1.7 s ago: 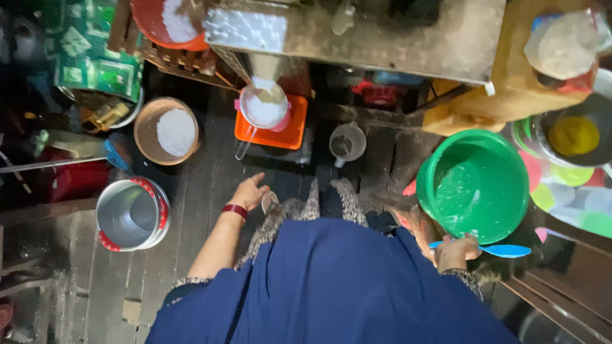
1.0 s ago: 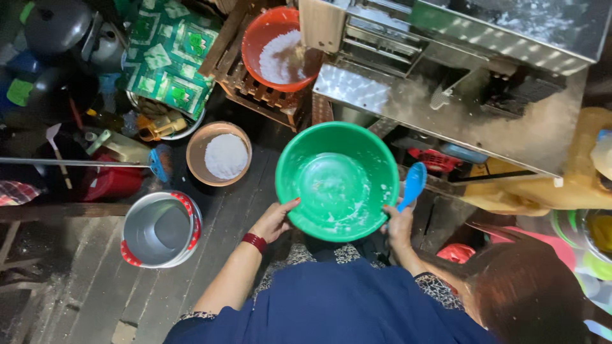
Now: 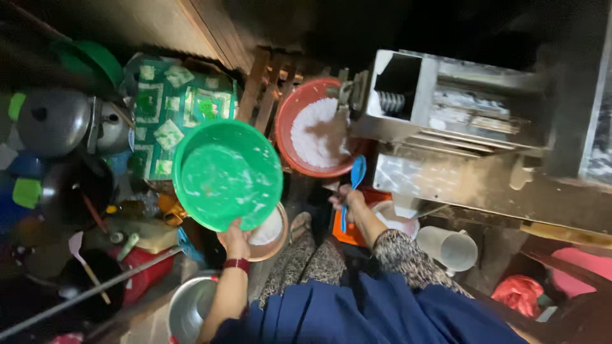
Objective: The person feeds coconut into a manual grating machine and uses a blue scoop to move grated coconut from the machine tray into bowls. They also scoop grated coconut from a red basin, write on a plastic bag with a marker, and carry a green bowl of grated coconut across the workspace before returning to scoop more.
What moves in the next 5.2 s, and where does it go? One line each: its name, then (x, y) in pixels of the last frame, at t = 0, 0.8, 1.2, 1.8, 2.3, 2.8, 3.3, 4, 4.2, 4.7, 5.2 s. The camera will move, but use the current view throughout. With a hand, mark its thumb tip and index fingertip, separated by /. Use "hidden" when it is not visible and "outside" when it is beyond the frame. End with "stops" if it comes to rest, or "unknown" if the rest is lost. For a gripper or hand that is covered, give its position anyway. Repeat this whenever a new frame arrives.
green plastic basin: (228, 175) (315, 114) (311, 124) (286, 108) stops
blue plastic scoop: (357, 176) (364, 221) (385, 279) outside outside outside outside outside outside outside outside
red plastic basin: (318, 127) (309, 195) (336, 241) outside outside outside outside outside outside outside outside
left hand: (240, 215)/(223, 208) (283, 129)/(283, 110) (301, 150)/(267, 141) (409, 261)/(404, 260) outside outside outside outside outside outside outside
right hand: (339, 181)/(335, 183) (343, 239)/(347, 236) (360, 298)/(362, 304) outside outside outside outside outside outside outside outside

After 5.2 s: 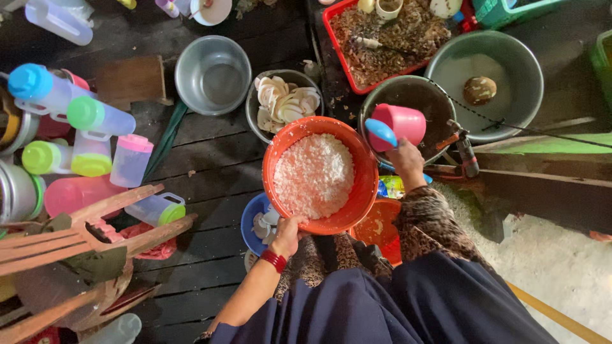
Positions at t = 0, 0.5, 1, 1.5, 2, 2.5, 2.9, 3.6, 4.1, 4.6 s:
blue plastic scoop: (382, 134) (373, 177) (388, 150) (392, 149) (429, 115) (277, 162) (171, 246) outside (24, 323) outside
red plastic basin: (320, 175) (327, 163) (329, 181) (332, 174) (335, 177) (266, 235) (192, 308) outside outside outside
pink water dipper: (399, 127) (376, 145) (407, 124) (398, 127) (415, 112) hidden hidden hidden hidden hidden
left hand: (304, 217)/(306, 212) (317, 201)/(319, 196) (315, 222)/(316, 217) (323, 209)/(321, 207) (328, 221)/(327, 220) (268, 289)/(266, 282) outside outside outside outside
right hand: (391, 144)/(397, 144) (389, 184)/(394, 174) (405, 158)/(409, 151) (401, 159)/(408, 156) (427, 130)/(439, 130) (281, 175)/(291, 184) (183, 250)/(203, 247) outside (48, 323)/(48, 313) outside

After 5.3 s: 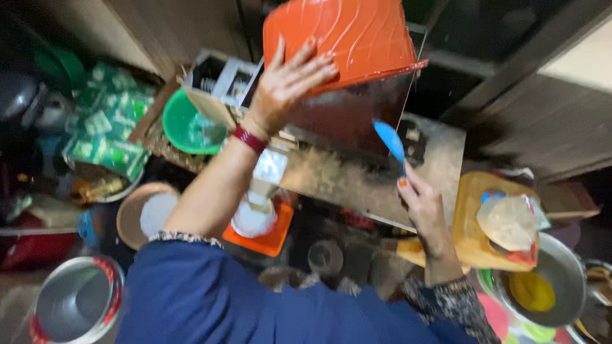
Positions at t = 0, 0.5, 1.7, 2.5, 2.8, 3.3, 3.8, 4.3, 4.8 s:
blue plastic scoop: (391, 143) (398, 125) (365, 79) outside outside (467, 134) (341, 122) (284, 108) (317, 71)
red plastic basin: (342, 46) (342, 55) (298, 47) outside outside outside hidden hidden hidden
left hand: (313, 84)/(333, 67) (271, 61)/(297, 28) (240, 43)/(234, 8) (366, 219)/(380, 190) (271, 104)/(256, 70) (279, 77)/(254, 43) (276, 89)/(257, 52) (265, 89)/(250, 53) (271, 91)/(257, 54)
right hand: (403, 183)/(405, 161) (411, 169)/(416, 141) (384, 112)/(394, 76) outside outside (464, 201)/(463, 181) (361, 121)/(366, 124) (316, 105)/(308, 104) (344, 85)/(342, 84)

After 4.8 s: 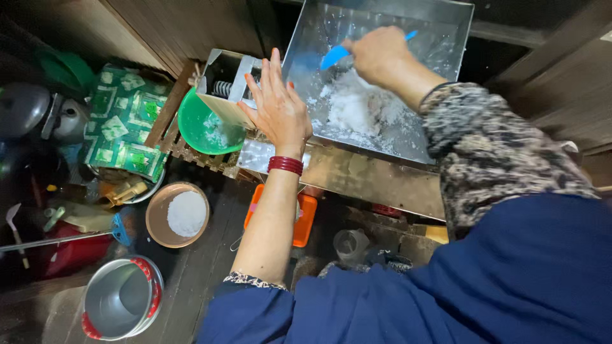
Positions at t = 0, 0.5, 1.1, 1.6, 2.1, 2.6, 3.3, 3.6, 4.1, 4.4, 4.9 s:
blue plastic scoop: (337, 56) (346, 101) (386, 67) (370, 100) (368, 73) (381, 78) (392, 83) (365, 98) (335, 114) (344, 74) (347, 64)
left hand: (291, 87)/(274, 49) (288, 89)/(273, 51) (293, 88)/(274, 48) (292, 91)/(275, 51) (294, 92)/(276, 52) stops
right hand: (367, 70)/(364, 69) (358, 81)/(358, 83) (401, 58)/(402, 56) (391, 85)/(396, 88) (386, 80)/(389, 81) (402, 65)/(410, 66) (408, 69)/(410, 71) (387, 86)/(388, 88) (361, 114)/(364, 115) (375, 77)/(365, 76) (378, 73)/(377, 75)

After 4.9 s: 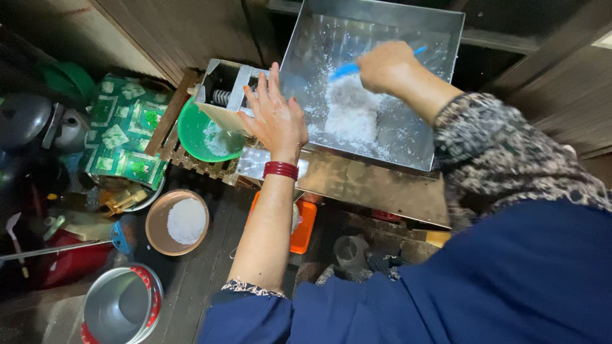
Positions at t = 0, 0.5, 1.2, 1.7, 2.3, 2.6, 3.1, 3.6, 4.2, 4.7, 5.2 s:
blue plastic scoop: (344, 72) (359, 110) (351, 82) (351, 113) (356, 89) (395, 97) (353, 121) (364, 115) (385, 77) (361, 96) (358, 131)
left hand: (293, 104)/(274, 63) (296, 106)/(275, 64) (297, 105)/(276, 63) (295, 105)/(275, 64) (296, 107)/(275, 66) (299, 105)/(278, 64) (305, 100)/(288, 58) (305, 101)/(284, 59) (311, 91)/(283, 50) (314, 104)/(295, 60) (318, 106)/(300, 63)
right hand: (375, 80)/(374, 82) (386, 106)/(389, 105) (374, 91)/(378, 93) (369, 110)/(372, 111) (377, 94)/(381, 96) (366, 112)/(370, 111) (364, 113)/(369, 114) (381, 106)/(384, 102) (393, 104)/(397, 102) (384, 111)/(383, 99) (394, 136)/(394, 136)

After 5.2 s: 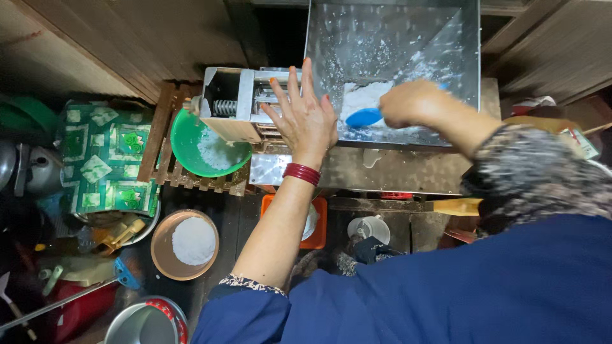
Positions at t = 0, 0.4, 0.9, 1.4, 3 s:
blue plastic scoop: (364, 118) (398, 103) (375, 94) (371, 73) (373, 95)
right hand: (403, 117)/(401, 116) (423, 90)/(423, 90) (403, 84)/(407, 84) (393, 52)/(399, 56) (392, 99)/(394, 98)

